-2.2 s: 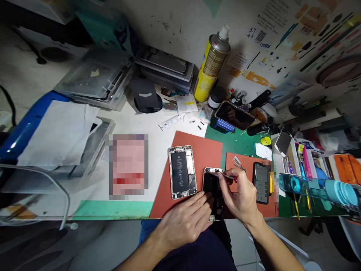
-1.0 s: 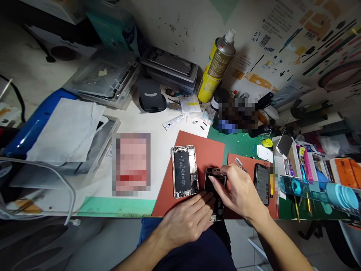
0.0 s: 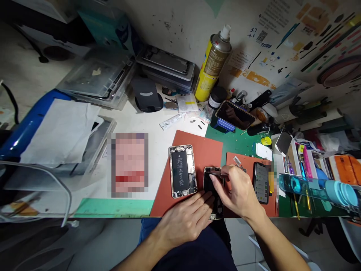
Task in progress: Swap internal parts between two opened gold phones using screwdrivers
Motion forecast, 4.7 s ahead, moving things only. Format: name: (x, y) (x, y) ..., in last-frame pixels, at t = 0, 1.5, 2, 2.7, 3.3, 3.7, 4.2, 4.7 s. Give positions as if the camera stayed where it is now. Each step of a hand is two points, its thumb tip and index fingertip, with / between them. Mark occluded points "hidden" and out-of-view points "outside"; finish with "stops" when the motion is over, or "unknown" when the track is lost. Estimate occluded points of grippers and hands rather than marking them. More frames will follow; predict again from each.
silver precision screwdriver with red cap: (219, 174) (230, 176) (228, 176) (219, 175) (218, 174) (218, 174) (232, 175) (233, 176)
left hand: (212, 217)/(214, 207) (211, 211)/(214, 205) (211, 210)/(214, 205) (208, 210)/(214, 208) (210, 211)/(215, 208) (211, 211)/(217, 207) (209, 208)/(214, 205) (208, 178)/(210, 180)
right hand: (219, 176)/(218, 177) (226, 174)/(231, 177) (224, 174)/(228, 177) (220, 180)/(215, 179) (217, 177)/(215, 178) (217, 176)/(216, 176) (228, 174)/(233, 174) (236, 172)/(241, 174)

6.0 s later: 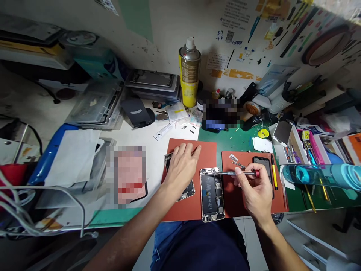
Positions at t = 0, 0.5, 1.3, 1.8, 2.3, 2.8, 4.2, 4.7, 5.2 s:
silver precision screwdriver with red cap: (237, 174) (230, 173) (220, 173) (210, 172) (208, 172) (210, 172) (235, 174) (237, 180) (246, 185)
left hand: (188, 157)/(200, 145) (196, 190)/(194, 192) (215, 223)/(213, 206) (213, 221)/(213, 207) (216, 223)/(214, 207) (216, 224)/(214, 206) (203, 169)/(206, 172) (198, 146)/(200, 152) (194, 151)/(196, 150)
right hand: (237, 169)/(245, 173) (228, 173)/(235, 175) (216, 173)/(217, 174) (211, 175)/(207, 177) (211, 175)/(206, 176) (212, 174)/(208, 175) (237, 169)/(244, 172) (239, 176)/(244, 179) (248, 180)/(253, 184)

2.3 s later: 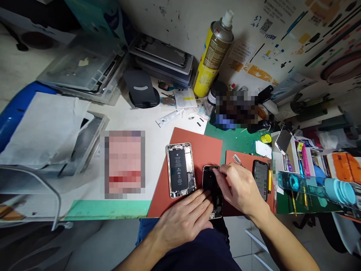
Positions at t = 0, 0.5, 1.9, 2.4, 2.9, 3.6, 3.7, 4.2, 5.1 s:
silver precision screwdriver with red cap: (218, 171) (220, 171) (243, 176) (243, 183) (250, 188) (231, 175) (231, 175) (231, 174) (243, 180)
small dark metal bracket: hidden hidden hidden hidden hidden hidden hidden (210, 168) (197, 133)
left hand: (214, 222)/(214, 206) (214, 223)/(214, 205) (211, 167)/(212, 171) (205, 141)/(204, 147) (201, 146)/(201, 145) (204, 169)/(206, 168) (204, 168)/(206, 167) (206, 167)/(208, 170) (197, 135)/(196, 137)
right hand: (220, 175)/(216, 176) (221, 174)/(219, 175) (247, 172)/(250, 175) (247, 179)/(248, 182) (255, 184)/(256, 188) (233, 173)/(235, 177) (233, 172)/(235, 177) (236, 172)/(236, 177) (247, 179)/(249, 183)

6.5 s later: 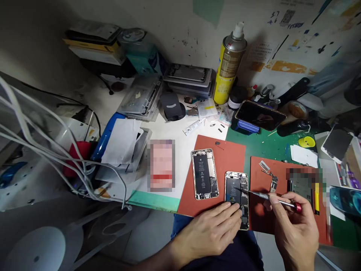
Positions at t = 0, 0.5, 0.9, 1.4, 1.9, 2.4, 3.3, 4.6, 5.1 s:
silver precision screwdriver with red cap: (270, 198) (263, 191) (262, 190) (269, 197) (273, 198) (267, 192) (268, 190) (247, 176) (247, 176)
left hand: (237, 234)/(241, 220) (234, 224)/(238, 216) (232, 223)/(237, 214) (231, 227)/(238, 219) (227, 229)/(238, 222) (229, 227)/(239, 218) (227, 228)/(238, 219) (231, 228)/(238, 221) (231, 228)/(238, 220)
right hand: (271, 199)/(281, 196) (261, 190)/(272, 187) (260, 189)/(271, 186) (268, 198)/(279, 194) (271, 201)/(281, 198) (266, 194)/(272, 190) (268, 191)/(274, 189) (247, 177)/(248, 184) (248, 177)/(249, 181)

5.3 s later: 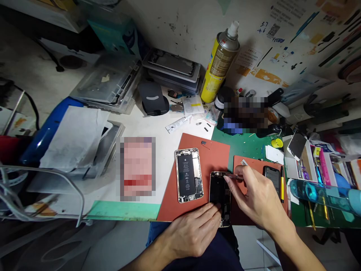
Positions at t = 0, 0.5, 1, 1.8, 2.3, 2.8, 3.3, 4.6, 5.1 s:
silver precision screwdriver with red cap: (232, 176) (234, 175) (238, 178) (249, 186) (256, 191) (262, 200) (268, 206) (255, 190) (256, 188)
left hand: (215, 229)/(221, 220) (215, 229)/(222, 220) (214, 229)/(222, 220) (222, 186)/(224, 182) (215, 151)/(212, 156) (211, 147)/(210, 151) (202, 159)/(208, 153) (221, 224)/(227, 211) (222, 223)/(228, 211)
right hand: (234, 178)/(234, 181) (236, 179)/(235, 182) (236, 181)/(237, 183) (254, 183)/(257, 187) (260, 189)/(262, 192) (266, 197)/(266, 201) (270, 202)/(271, 208) (253, 188)/(255, 189) (253, 187)/(255, 187)

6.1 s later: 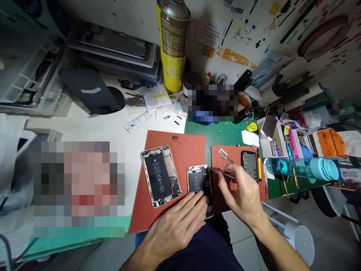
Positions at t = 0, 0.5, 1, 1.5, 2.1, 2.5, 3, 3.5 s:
silver precision screwdriver with red cap: (226, 174) (221, 170) (220, 170) (218, 170) (222, 169) (223, 170) (222, 169) (231, 172)
left hand: (205, 218)/(208, 204) (205, 218)/(208, 204) (205, 217)/(208, 204) (201, 215)/(208, 205) (197, 215)/(208, 205) (199, 215)/(209, 205) (200, 215)/(210, 204) (208, 221)/(209, 204)
right hand: (222, 174)/(223, 174) (219, 170)/(220, 174) (220, 171)/(219, 176) (218, 171)/(219, 176) (220, 172)/(221, 174) (220, 172)/(221, 175) (220, 171)/(222, 173) (228, 170)/(233, 171)

